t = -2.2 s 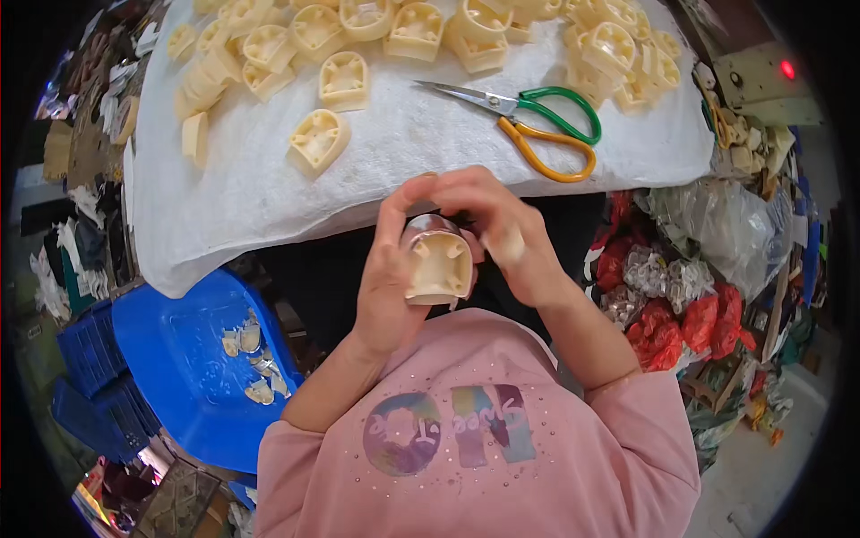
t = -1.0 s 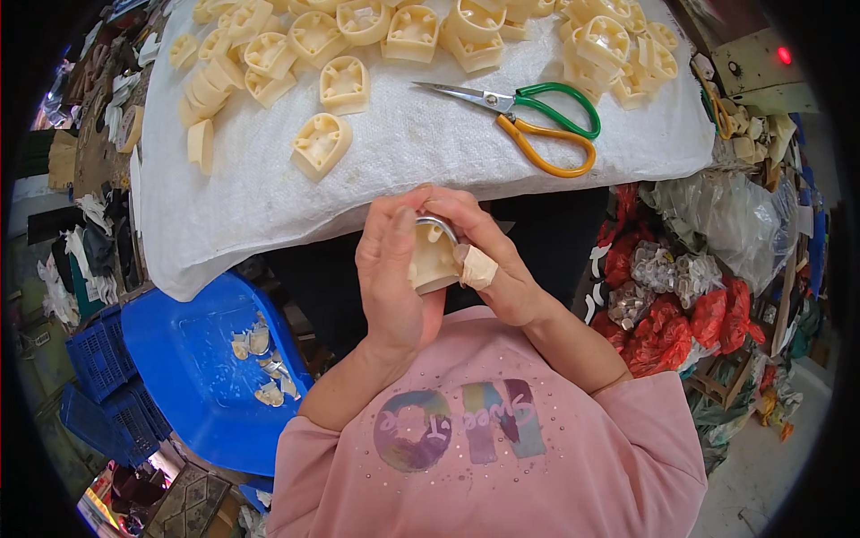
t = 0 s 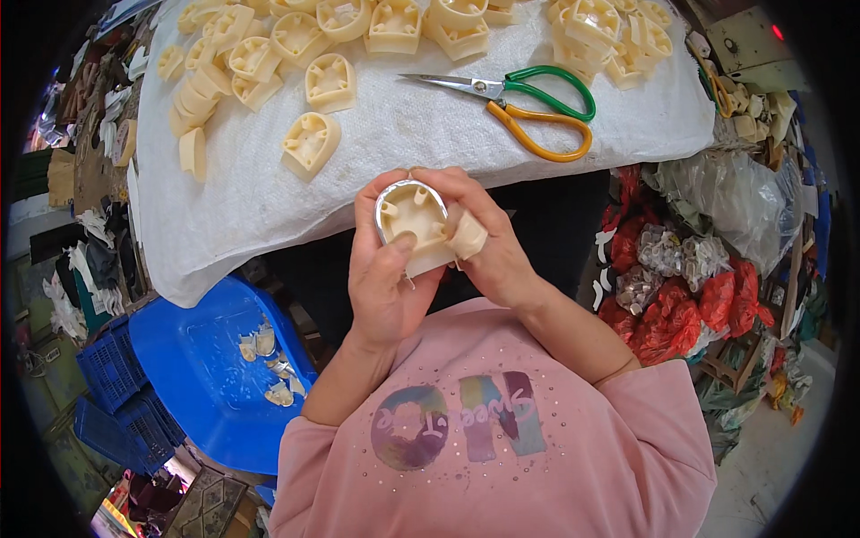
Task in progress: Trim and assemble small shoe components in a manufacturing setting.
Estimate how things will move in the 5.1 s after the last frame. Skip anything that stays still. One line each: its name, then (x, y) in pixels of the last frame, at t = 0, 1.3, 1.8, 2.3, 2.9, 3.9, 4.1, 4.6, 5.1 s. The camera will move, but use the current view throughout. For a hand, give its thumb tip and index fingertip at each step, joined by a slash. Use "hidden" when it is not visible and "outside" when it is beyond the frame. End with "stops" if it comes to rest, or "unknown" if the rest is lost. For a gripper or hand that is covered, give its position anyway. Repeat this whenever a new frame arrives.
cream plastic heel with silver wrap: (414, 227) (446, 246) (446, 232) (428, 217) (432, 213) (361, 225) (366, 224) (377, 232) (383, 230)
green and orange handled scissors: (504, 97) (504, 97) (504, 97) (504, 97) (504, 97) (533, 134) (527, 246) (490, 278) (489, 276)
left hand: (402, 234)/(397, 168) (439, 263)/(437, 192) (466, 243)/(431, 196) (453, 216)/(405, 182) (449, 229)/(422, 182) (386, 263)/(348, 187) (393, 259)/(346, 191) (404, 261)/(355, 202) (408, 260)/(360, 200)
right hand: (446, 219)/(417, 173) (447, 217)/(462, 207) (465, 191)/(440, 182) (449, 204)/(433, 166) (462, 186)/(434, 167) (549, 164)/(538, 99) (520, 305)/(510, 234) (503, 326)/(477, 273) (491, 327)/(470, 277)

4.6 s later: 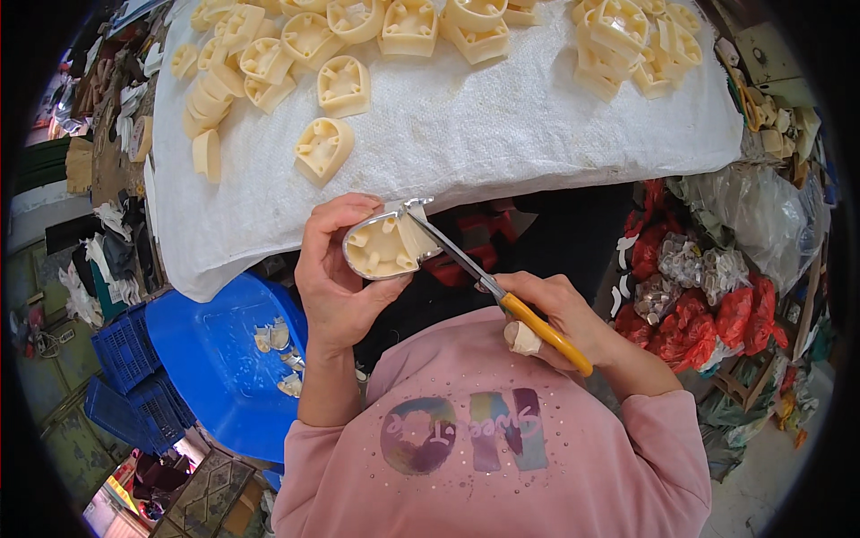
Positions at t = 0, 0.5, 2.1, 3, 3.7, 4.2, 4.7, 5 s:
cream plastic heel with silver wrap: (387, 242) (393, 240) (395, 246) (386, 213) (426, 160) (419, 160) (410, 163) (411, 162)
green and orange handled scissors: (500, 293) (500, 291) (551, 273) (594, 175) (680, 131) (640, 118) (548, 80) (562, 72)
left hand: (414, 273)/(366, 211) (418, 271)/(371, 209) (409, 288)/(389, 204) (411, 252)/(371, 177) (417, 193)/(412, 131) (408, 194)/(406, 129) (409, 193)/(408, 124) (415, 197)/(406, 131)
right hand: (511, 339)/(488, 285) (499, 340)/(481, 288) (572, 295)/(551, 243) (589, 233)/(589, 160) (692, 192)/(650, 84) (603, 151)/(592, 77) (506, 105)/(507, 58) (537, 92)/(541, 39)

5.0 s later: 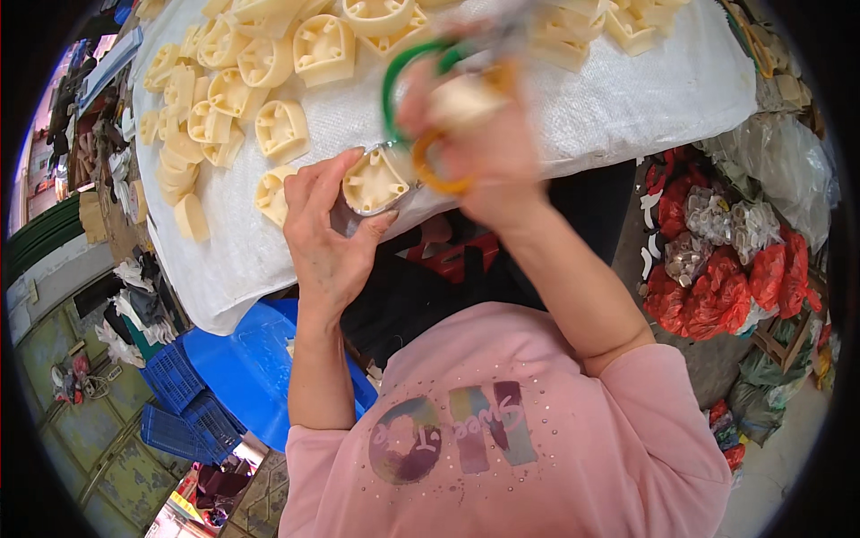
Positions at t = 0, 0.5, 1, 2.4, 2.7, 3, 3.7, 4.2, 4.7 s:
cream plastic heel with silver wrap: (375, 182) (378, 181) (386, 173) (281, 352) (294, 351) hidden hidden hidden hidden
green and orange handled scissors: (477, 65) (474, 52) (479, 40) (463, 107) (465, 101) (465, 115) (469, 92) stops
left hand: (384, 219)/(355, 158) (389, 219)/(357, 158) (391, 212)/(363, 155) (295, 351)/(271, 354) (316, 366)/(295, 373) (260, 343)/(255, 328) outside (406, 213)/(399, 182) (413, 187)/(416, 151)
right hand: (455, 97)/(451, 25) (427, 111)/(410, 31) (456, 84)/(428, 16) (498, 130)/(464, 88) (500, 127)/(467, 84) (499, 136)/(472, 99) (495, 132)/(480, 88) unknown

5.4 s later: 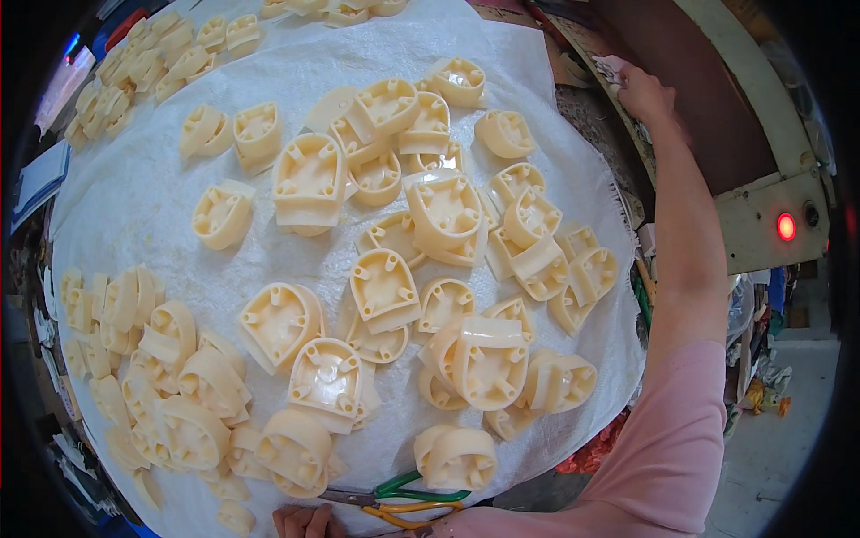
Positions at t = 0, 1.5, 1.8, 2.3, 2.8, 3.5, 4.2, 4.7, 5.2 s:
cream plastic heel block: (235, 518) (235, 518) (235, 518) (235, 518) (229, 515) (208, 491) (208, 513) stops
stack of white-backed silver strips: (614, 73) outside outside (280, 537) (272, 532) (273, 526) (274, 520) (275, 512) (275, 511)
left hand: (325, 515)/(326, 507) outside/(271, 530) (278, 518)/(255, 500) (262, 526)/(223, 510) (253, 521)/(222, 508) (218, 487)/(193, 474) outside outside (297, 530)/(295, 529)
right hand: (630, 87)/(624, 75) outside (379, 515)/(338, 519) (332, 518)/(315, 517) (316, 523)/(294, 522) (316, 522)/(293, 520) (317, 517)/(297, 518) (321, 515)/(301, 518) (306, 520)/(302, 519)

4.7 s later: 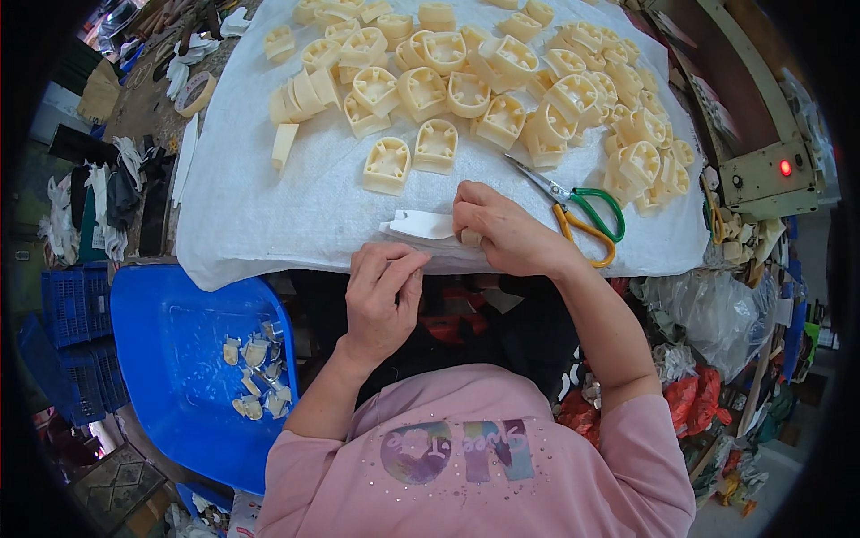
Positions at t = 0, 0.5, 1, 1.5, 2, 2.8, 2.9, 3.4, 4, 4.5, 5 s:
cream plastic heel block: (386, 164) (386, 164) (386, 164) (386, 164) (386, 164) (487, 229) (505, 269) (510, 290) (510, 284) (492, 267) (495, 268)
stack of white-backed silver strips: (433, 225) (436, 221) (556, 174) (575, 161) (427, 224) (446, 225) stops
single white-backed silver strip: hidden (420, 241) (471, 229) (464, 232) (349, 253) (378, 241) (409, 244) (447, 258) (449, 269) (454, 259) (460, 272)
left hand: (412, 267)/(421, 257) (433, 266)/(450, 244) (443, 267)/(454, 241) (441, 264)/(450, 233) (311, 242)/(347, 209) (354, 246)/(378, 208) (387, 247)/(417, 209) (454, 265)/(483, 231) (445, 282)/(482, 234) (422, 272)/(435, 253) (455, 285)/(457, 256)
right hand: (482, 240)/(464, 233) (472, 234)/(470, 230) (551, 196)/(546, 185) (586, 198)/(598, 185) (435, 228)/(419, 197) (489, 261)/(500, 207) (493, 292)/(532, 241) (518, 283)/(532, 270) (513, 272)/(535, 262) (504, 291)/(490, 268) (496, 297)/(492, 282)

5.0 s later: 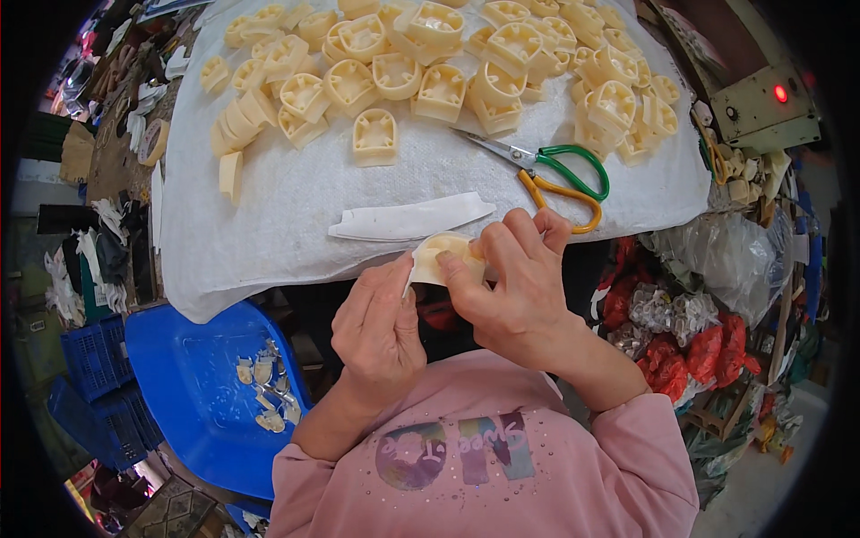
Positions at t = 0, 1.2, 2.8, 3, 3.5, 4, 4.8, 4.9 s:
cream plastic heel block: (445, 260) (443, 281) (450, 287) (459, 299) (450, 292) (403, 259) (471, 289) (471, 290)
single white-backed silver strip: (410, 270) (422, 297) (433, 282) (439, 289) (431, 299) (396, 298) (488, 268) (488, 270)
left hand: (403, 286)/(403, 253) (438, 269)/(471, 242) (433, 294)/(431, 281) (449, 301)/(437, 293) (459, 307)/(442, 302) (408, 287)/(402, 286) (461, 318)/(461, 331) (462, 320)/(462, 332)
right hand: (460, 288)/(444, 276) (470, 300)/(441, 288) (475, 296)/(455, 282) (478, 305)/(453, 290) (480, 303)/(449, 287) (478, 354)/(461, 302) (519, 268)/(493, 267) (514, 272)/(489, 273)

